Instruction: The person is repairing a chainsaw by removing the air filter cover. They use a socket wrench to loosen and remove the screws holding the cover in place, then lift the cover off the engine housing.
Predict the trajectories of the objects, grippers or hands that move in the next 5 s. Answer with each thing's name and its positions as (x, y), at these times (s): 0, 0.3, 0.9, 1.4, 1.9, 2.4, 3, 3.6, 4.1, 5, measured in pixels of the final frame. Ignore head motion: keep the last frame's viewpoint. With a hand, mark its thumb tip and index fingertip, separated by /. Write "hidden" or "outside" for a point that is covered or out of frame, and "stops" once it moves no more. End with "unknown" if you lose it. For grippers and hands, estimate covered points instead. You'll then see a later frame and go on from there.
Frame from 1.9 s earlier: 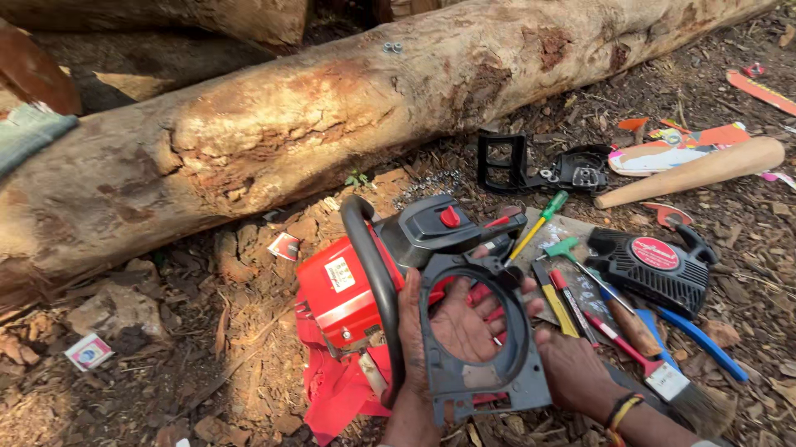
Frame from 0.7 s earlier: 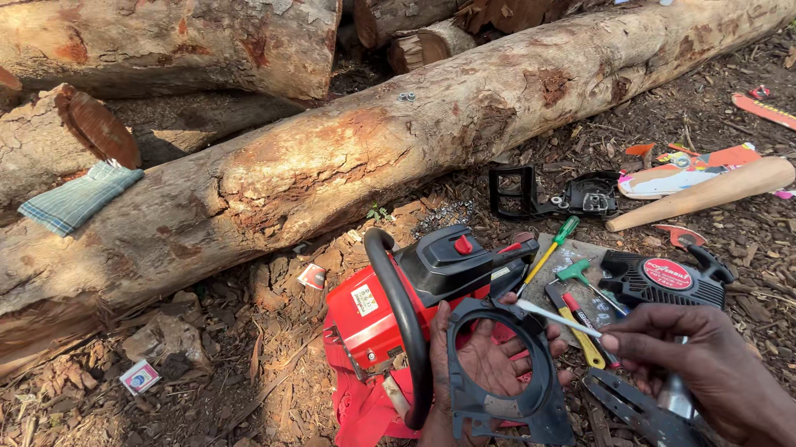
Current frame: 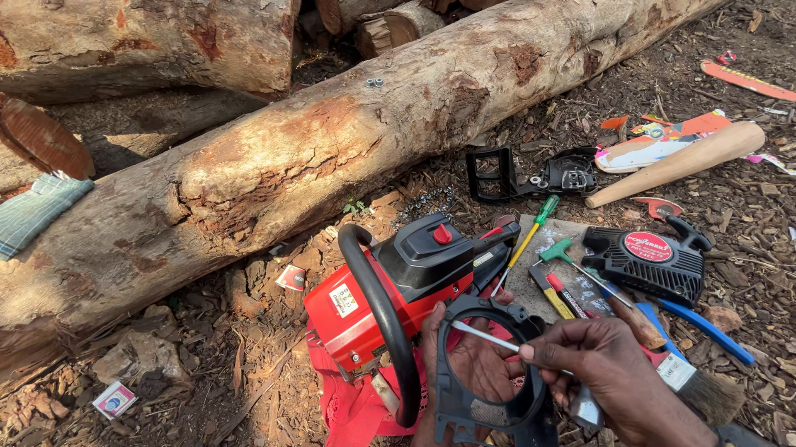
black plastic cover with round opening: (490, 372) (488, 370) (484, 370) (483, 367) (484, 367) (499, 380) (493, 384) (491, 381) (499, 359) (541, 348)
silver socket wrench with screwdriver tip: (529, 353) (528, 344) (519, 355) (517, 353) (519, 348) (540, 349) (544, 351) (535, 364) (597, 313) (594, 303)
left hand: (440, 303)/(513, 295) (433, 308)/(505, 296) (434, 304)/(504, 295) (431, 307)/(503, 297) (427, 305)/(492, 293) (478, 307)/(530, 309) (466, 305)/(516, 309) (467, 307)/(518, 308) (444, 322)/(483, 272) (495, 303)/(509, 355)
right hand: (528, 350)/(535, 364) (523, 348)/(526, 363) (517, 358)/(516, 363) (512, 357)/(513, 357) (513, 359)/(507, 360) (526, 351)/(527, 347) (546, 357)/(546, 354) (532, 365)/(541, 367) (593, 325)/(589, 319) (583, 343)/(591, 316)

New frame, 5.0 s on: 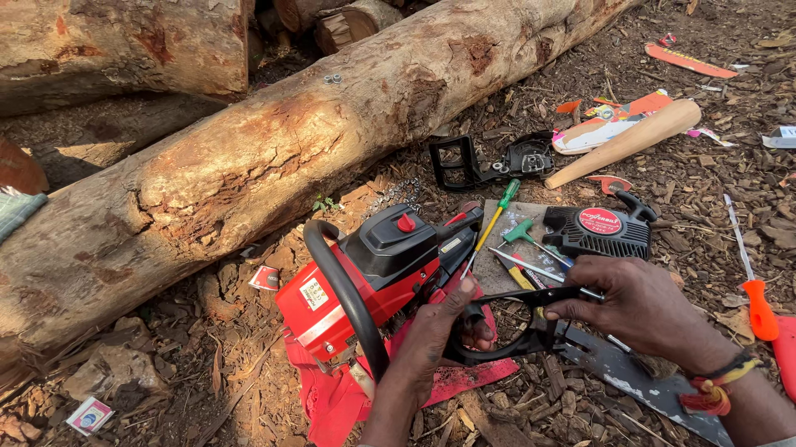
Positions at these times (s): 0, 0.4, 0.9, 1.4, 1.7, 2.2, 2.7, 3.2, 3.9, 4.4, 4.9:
black plastic cover with round opening: (507, 323) (478, 261) (471, 256) (458, 256) (459, 251) (464, 253) (461, 254) (459, 252) (460, 255) stops
silver socket wrench with screwdriver tip: (553, 277) (562, 291) (530, 302) (514, 302) (502, 324) (505, 330) (492, 344) (493, 343) (489, 349) (486, 349) (497, 337)
left hand: (462, 285)/(480, 333) (429, 282)/(449, 275) (443, 272)/(457, 281) (434, 268)/(452, 268) (433, 266)/(451, 267) (438, 270)/(444, 304) (438, 270)/(446, 299) (440, 269)/(450, 292) (439, 272)/(447, 302) stops
right hand: (545, 315)/(552, 289) (572, 296)/(567, 280) (529, 312)/(527, 297) (518, 316)/(514, 299) (510, 338)/(508, 322) (502, 341)/(498, 327) (499, 352)/(489, 337) (496, 356)/(487, 338) (498, 357)/(486, 341) (492, 358)/(484, 344) (497, 355)/(488, 339)

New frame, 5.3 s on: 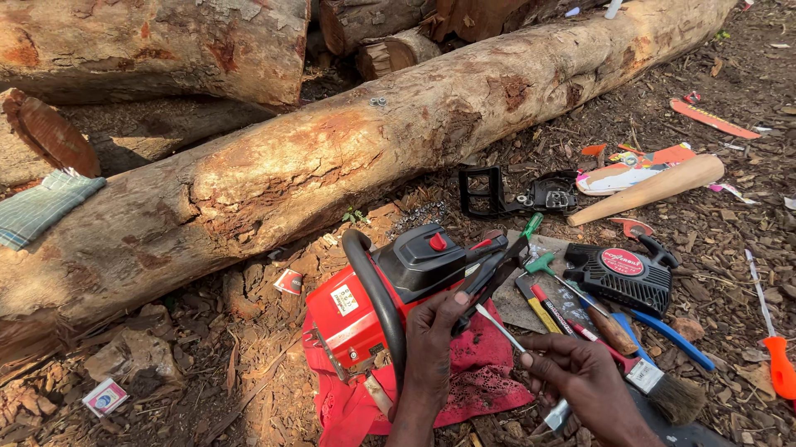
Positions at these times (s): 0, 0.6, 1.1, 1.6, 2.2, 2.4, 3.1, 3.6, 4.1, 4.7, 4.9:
silver socket wrench with screwdriver tip: (525, 354) (516, 365) (507, 368) (520, 364) (509, 371) (506, 372) (517, 355) (500, 360) (503, 351) (503, 360) (517, 349)
left hand: (459, 297)/(477, 306) (472, 311)/(476, 330) (467, 317)/(479, 297) (467, 310)/(467, 334) (469, 315)/(476, 332) (468, 315)/(480, 306) (470, 313)/(479, 324) (468, 314)/(481, 303) (466, 309)/(476, 292) (457, 301)/(470, 283) (441, 294)/(464, 275)
right hand: (524, 363)/(512, 343) (508, 370)/(501, 348) (499, 378)/(491, 365) (517, 366)/(508, 347) (503, 366)/(498, 354) (498, 370)/(493, 360) (516, 365)/(505, 338) (512, 377)/(493, 346) (513, 373)/(498, 345) (508, 380)/(493, 353) (518, 367)/(512, 345)

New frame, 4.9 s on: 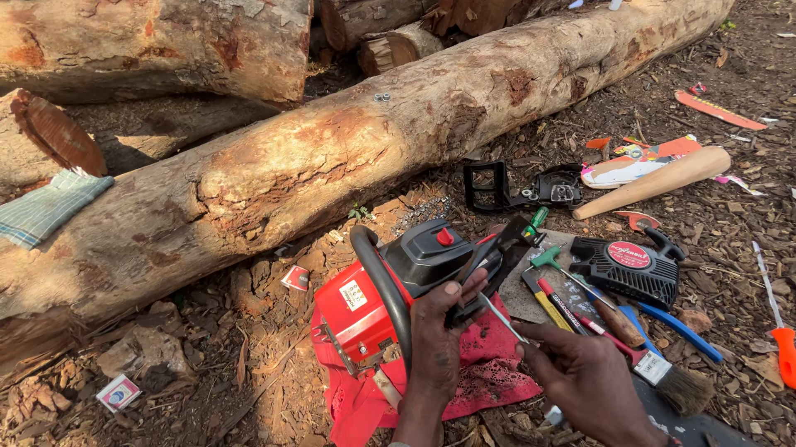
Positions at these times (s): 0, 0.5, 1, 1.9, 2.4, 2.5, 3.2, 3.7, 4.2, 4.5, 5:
black plastic cover with round opening: (490, 268) (487, 273) (489, 279) (483, 280) (502, 290) (509, 298) (501, 293) (499, 292) (498, 291) (495, 287) (504, 280)
silver socket wrench with screwdriver tip: (524, 343) (510, 360) (483, 369) (495, 367) (518, 372) (520, 368) (517, 376) (519, 373) (514, 372) (503, 378) (542, 367)
left hand: (449, 289)/(471, 270) (440, 286)/(453, 298) (433, 291)/(451, 311) (419, 284)/(462, 287) (434, 285)/(485, 275) (443, 285)/(498, 277) (430, 282)/(494, 281) (424, 282)/(491, 281) (424, 282)/(491, 280) (422, 280)/(489, 278) (442, 282)/(474, 312)
right hand: (525, 360)/(519, 338) (505, 370)/(502, 352) (498, 389)/(485, 365) (500, 377)/(488, 357) (509, 371)/(496, 358) (512, 372)/(502, 362) (518, 373)/(503, 365) (524, 364)/(509, 363) (518, 367)/(503, 361) (508, 370)/(491, 366) (534, 369)/(522, 349)

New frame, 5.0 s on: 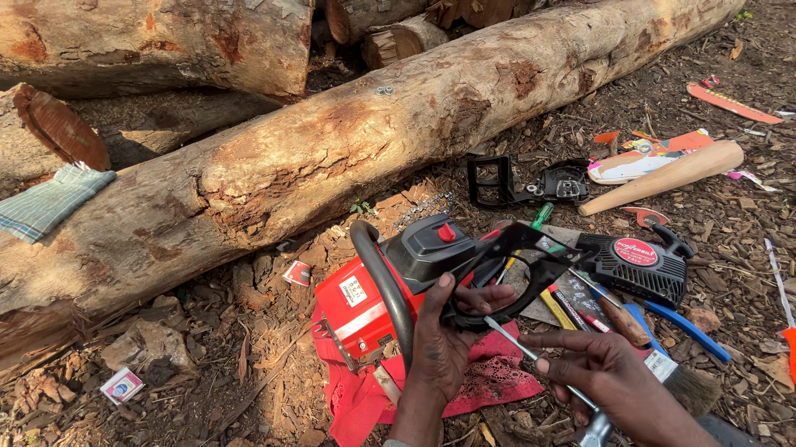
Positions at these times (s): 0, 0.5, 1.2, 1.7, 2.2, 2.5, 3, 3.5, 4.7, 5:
black plastic cover with round opening: (506, 277) (491, 278) (489, 282) (490, 283) (501, 276) (561, 316) (540, 347) (504, 312) (489, 306) (490, 305)
silver socket wrench with screwdriver tip: (545, 365) (509, 353) (499, 356) (494, 364) (558, 331) (582, 322) (575, 309) (576, 311) (526, 342) (529, 337)
left hand: (443, 278)/(475, 308) (437, 286)/(485, 295) (438, 298)/(451, 256) (426, 286)/(460, 265) (456, 289)/(473, 313) (516, 328)/(544, 328) (517, 326)/(547, 314) (491, 299)/(513, 303) (483, 287)/(488, 297) (482, 288)/(490, 301)
right hand: (536, 366)/(524, 347) (520, 382)/(504, 350) (519, 383)/(497, 351) (517, 403)/(495, 364) (552, 336)/(556, 325) (566, 315)/(557, 321) (553, 324)/(549, 325) (571, 318)/(570, 324) (541, 364)/(520, 337) (546, 360)/(520, 332)

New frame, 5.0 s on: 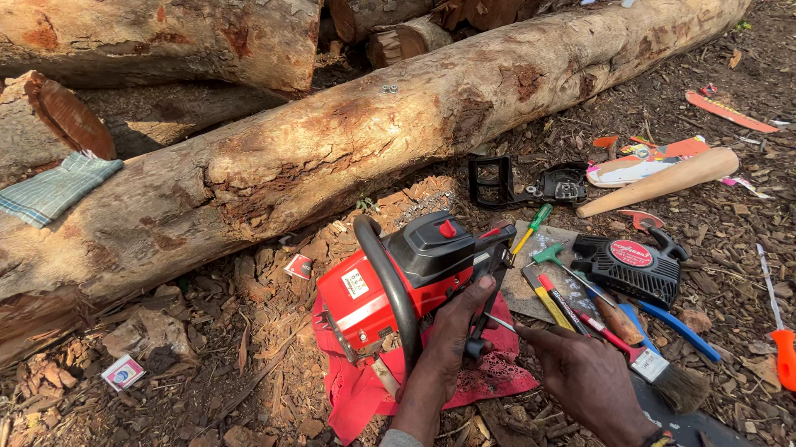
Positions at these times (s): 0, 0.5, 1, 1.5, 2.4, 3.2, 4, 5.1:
silver socket wrench with screwdriver tip: (525, 334) (511, 356) (516, 346) (518, 347) (521, 364) (500, 373) (529, 362) (511, 380)
left hand: (481, 284)/(488, 298) (477, 293)/(492, 306) (479, 294)/(493, 303) (478, 295)/(495, 304) (467, 316)/(499, 286) (474, 307)/(500, 290) (488, 310)/(508, 287) (447, 301)/(502, 279)
right hand: (542, 357)/(516, 330) (526, 374)/(504, 347) (535, 377)/(506, 341) (529, 374)/(506, 344) (519, 378)/(507, 361) (518, 381)/(499, 352) (524, 371)/(512, 351) (504, 386)/(495, 380)

